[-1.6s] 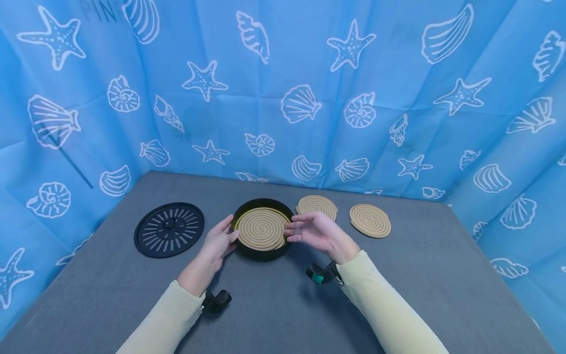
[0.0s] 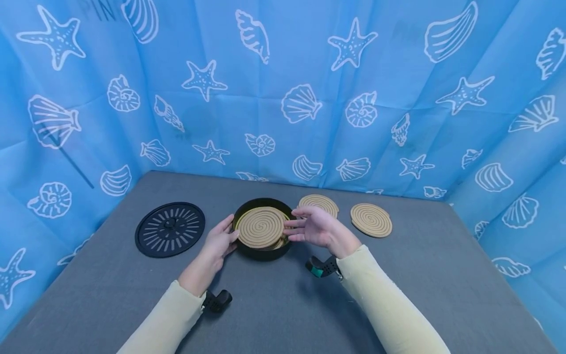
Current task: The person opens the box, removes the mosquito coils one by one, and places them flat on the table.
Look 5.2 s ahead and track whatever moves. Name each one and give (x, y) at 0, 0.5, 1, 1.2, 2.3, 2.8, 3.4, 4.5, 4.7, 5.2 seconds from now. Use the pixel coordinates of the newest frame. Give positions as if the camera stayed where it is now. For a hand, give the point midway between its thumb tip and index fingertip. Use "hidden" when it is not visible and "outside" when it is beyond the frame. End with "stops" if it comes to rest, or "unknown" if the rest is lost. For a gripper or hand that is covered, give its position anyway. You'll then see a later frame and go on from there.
tan spiral mosquito coil: (261, 227) (260, 224) (259, 223) (260, 223) (292, 217) (311, 215) (338, 209) (389, 208) (396, 208) (408, 206)
right hand: (299, 211) (288, 219) (277, 221) (279, 220) (314, 218) (334, 217) (361, 213) (411, 213) (417, 213) (430, 213)

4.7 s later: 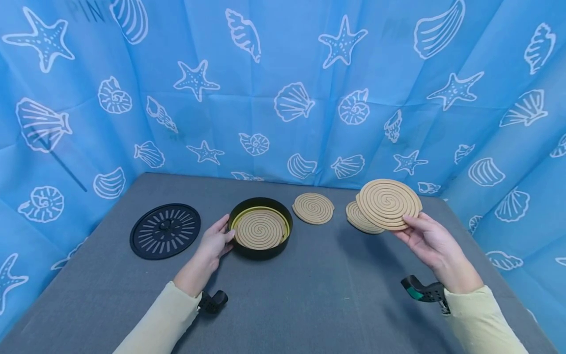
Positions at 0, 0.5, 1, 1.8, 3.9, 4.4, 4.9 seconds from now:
tan spiral mosquito coil: (389, 205) (400, 203) (416, 204) (429, 206) hidden (419, 222) (417, 225)
right hand: (411, 209) (423, 208) (438, 213) (450, 214) unknown

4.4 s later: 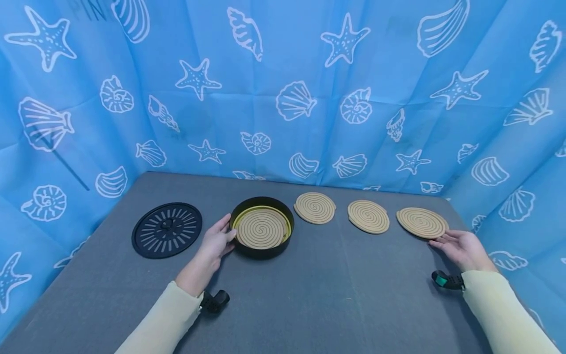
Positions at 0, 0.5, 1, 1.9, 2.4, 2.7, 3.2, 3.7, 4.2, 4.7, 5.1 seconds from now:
right hand: (457, 233) (462, 241) (459, 238) (422, 229) (397, 227) (376, 229) (342, 224) (317, 216) (301, 211) (293, 207) (287, 208)

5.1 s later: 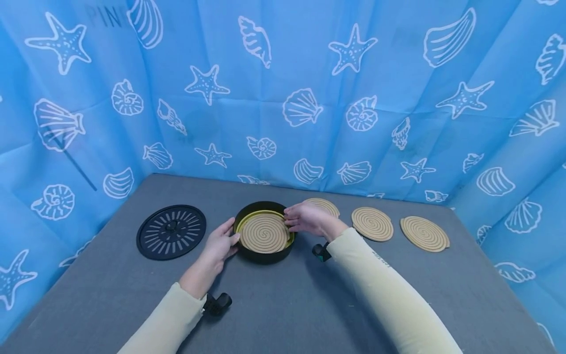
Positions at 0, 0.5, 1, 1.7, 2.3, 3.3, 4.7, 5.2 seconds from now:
tan spiral mosquito coil: (264, 233) (263, 234) (262, 234) (262, 231) (260, 229) (260, 228) (309, 229) (323, 234)
right hand: (292, 213) (291, 211) (290, 211) (289, 205) (282, 207) (276, 217) (332, 217) (346, 224)

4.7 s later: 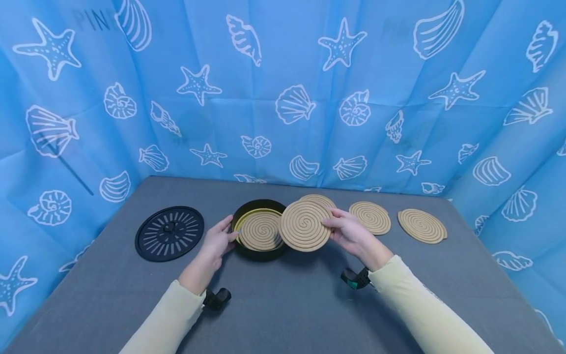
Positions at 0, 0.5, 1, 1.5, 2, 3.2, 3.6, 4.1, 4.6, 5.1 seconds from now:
tan spiral mosquito coil: (305, 226) (319, 231) (328, 236) (325, 250) (322, 257) (322, 261) stops
right hand: (328, 213) (342, 219) (350, 225) (345, 238) (341, 242) (345, 243) (352, 240) (348, 230) (328, 217) (302, 212)

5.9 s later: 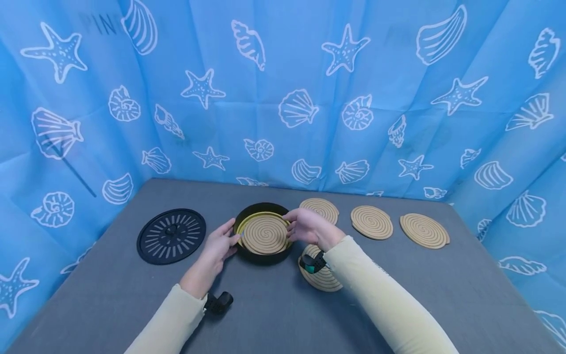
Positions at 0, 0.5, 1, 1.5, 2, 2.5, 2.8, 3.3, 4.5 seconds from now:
tan spiral mosquito coil: (264, 234) (263, 235) (262, 234) (261, 230) (261, 230) (260, 229) (260, 228) (267, 227) (310, 223)
right hand: (293, 217) (291, 216) (294, 213) (289, 213) (285, 216) (282, 217) (281, 219) (292, 218) (338, 218)

